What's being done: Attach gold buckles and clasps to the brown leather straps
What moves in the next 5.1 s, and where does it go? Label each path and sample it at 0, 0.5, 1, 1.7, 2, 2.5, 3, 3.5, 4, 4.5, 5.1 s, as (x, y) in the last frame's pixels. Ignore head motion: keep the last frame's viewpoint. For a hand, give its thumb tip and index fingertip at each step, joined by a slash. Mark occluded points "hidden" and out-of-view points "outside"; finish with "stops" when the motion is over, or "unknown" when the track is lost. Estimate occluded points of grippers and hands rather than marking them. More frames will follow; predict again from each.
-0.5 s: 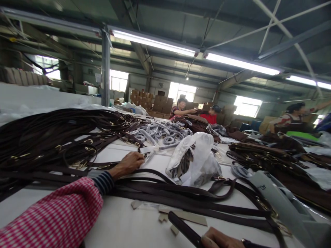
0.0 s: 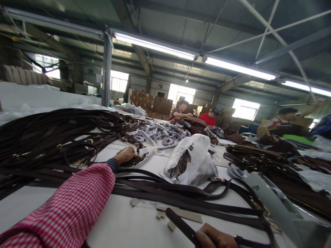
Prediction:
long brown leather strap with gold clasp: hidden (191, 230) (235, 223) (224, 196) (225, 208) (229, 197) (236, 201) (250, 215) (245, 214) (229, 216) (256, 242)
short brown strap with gold buckle: (132, 153) (149, 139) (203, 176) (208, 188) (213, 195) (208, 227) (214, 220) (220, 240) (214, 237) (212, 226) (222, 234)
left hand: (138, 153)/(136, 151) (159, 136)/(157, 139) (214, 173)/(209, 174) (216, 171)/(224, 180) (226, 187)/(224, 197) (234, 220)/(240, 235) (240, 227)/(222, 228) (244, 232)/(239, 244) (237, 231)/(236, 238) (228, 226)/(225, 234) outside/(230, 246)

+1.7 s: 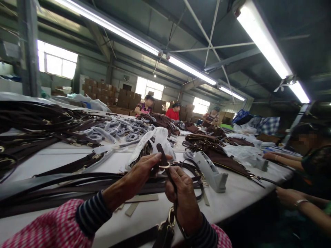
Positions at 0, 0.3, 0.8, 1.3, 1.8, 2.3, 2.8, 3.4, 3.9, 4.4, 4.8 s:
long brown leather strap with gold clasp: (169, 172) (169, 180) (171, 171) (178, 173) (185, 179) (185, 180) (174, 185) (186, 195) (176, 191) (175, 198) (170, 195)
short brown strap with gold buckle: (156, 169) (159, 173) (153, 198) (160, 192) (163, 205) (161, 205) (160, 197) (165, 200) (165, 187) (164, 190) (160, 187)
left hand: (163, 154)/(171, 160) (169, 165)/(169, 173) (172, 186)/(177, 195) (178, 191)/(168, 196) (180, 192)/(178, 202) (176, 194)/(177, 199) (172, 193)/(171, 200) (175, 212)/(172, 206) (169, 193)/(170, 184) (172, 201)/(175, 189) (173, 200)/(171, 193)
right hand: (171, 166)/(168, 173) (173, 163)/(169, 164) (172, 150)/(171, 154) (178, 165)/(178, 176) (188, 166)/(187, 173) (185, 168)/(182, 173) (172, 175)/(172, 184) (180, 189)/(182, 190) (181, 181)/(186, 199) (172, 189)/(181, 205) (167, 179)/(171, 176)

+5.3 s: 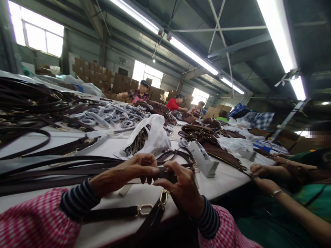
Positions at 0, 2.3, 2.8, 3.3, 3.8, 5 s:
long brown leather strap with gold clasp: (168, 176) (118, 214) stops
short brown strap with gold buckle: hidden (68, 140) (137, 133) (166, 148) (164, 137) (158, 157)
long brown leather strap with gold clasp: hidden hidden hidden (177, 171) (185, 168) (191, 176)
left hand: (160, 172)/(155, 173) (84, 135)/(80, 137) (125, 144)/(124, 143) (162, 165)/(164, 160) (172, 145)/(170, 149) (167, 164)/(160, 169)

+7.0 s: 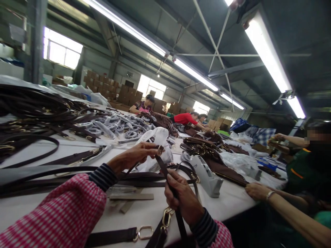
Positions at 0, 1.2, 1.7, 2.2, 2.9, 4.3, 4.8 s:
short brown strap with gold buckle: (154, 151) (163, 166) (170, 176) (172, 196) (173, 208) (175, 209) (169, 207)
long brown leather strap with gold clasp: (167, 176) (176, 174) (179, 164) (189, 177) (194, 187) (200, 192) (177, 197)
left hand: (162, 152)/(163, 155) (170, 155)/(172, 165) (183, 181)/(180, 182) (189, 189)/(183, 193) (192, 203)/(186, 205) (191, 205)/(181, 210) (187, 206)/(179, 208)
right hand: (167, 173)/(162, 172) (180, 171)/(176, 177) (180, 166)/(174, 166) (188, 159)/(186, 163) (197, 171)/(196, 172) (195, 189)/(192, 200) (180, 198)/(180, 206)

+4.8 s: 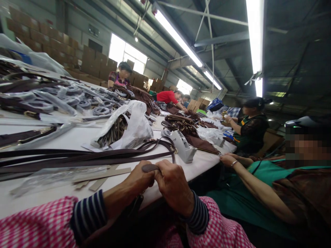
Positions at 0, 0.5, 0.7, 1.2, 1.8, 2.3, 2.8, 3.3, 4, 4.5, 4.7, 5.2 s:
short brown strap with gold buckle: (145, 178) (156, 165) (154, 161) (153, 159) (156, 163) (155, 162) (153, 167) (152, 164) (125, 175) hidden hidden hidden
long brown leather strap with gold clasp: (154, 168) (174, 161) (168, 165) (169, 171) (169, 172) (166, 173) (158, 178) (166, 170) (161, 184) hidden hidden hidden
left hand: (163, 174)/(155, 177) (160, 174)/(160, 166) (158, 167)/(158, 159) (157, 167)/(159, 158) (163, 170)/(162, 162) (165, 174)/(162, 165) (164, 177)/(165, 171) (161, 158)/(152, 164) (133, 169)/(128, 176) unknown
right hand: (157, 168)/(156, 175) (180, 150)/(177, 157) (172, 155)/(175, 164) (171, 169)/(174, 173) (168, 163)/(168, 171) (165, 157)/(168, 170) (165, 155)/(157, 158) (154, 168)/(157, 164) (150, 195)/(157, 185) outside outside (154, 176)/(150, 175)

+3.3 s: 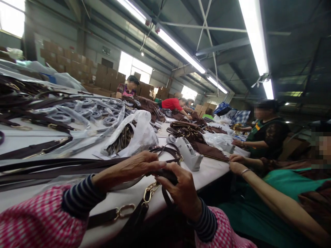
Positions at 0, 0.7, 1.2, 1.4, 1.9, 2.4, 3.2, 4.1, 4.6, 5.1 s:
short brown strap with gold buckle: (155, 172) (128, 184) hidden hidden hidden hidden hidden hidden hidden hidden
long brown leather strap with gold clasp: (169, 179) (163, 193) hidden hidden hidden hidden hidden hidden hidden hidden
bunch of brown straps with linked gold clasps: (140, 212) (140, 212) (140, 212) (140, 212) (138, 213) (144, 204) (140, 208) (140, 208) (139, 208) (138, 210)
left hand: (163, 166)/(155, 173) (136, 178)/(132, 185) unknown
right hand: (157, 177)/(160, 173) (153, 204)/(159, 194) outside outside (158, 185)/(155, 184) (164, 177)/(164, 179) (162, 171)/(166, 178) (158, 178)/(162, 183) (161, 177)/(165, 183) (158, 182)/(164, 189)

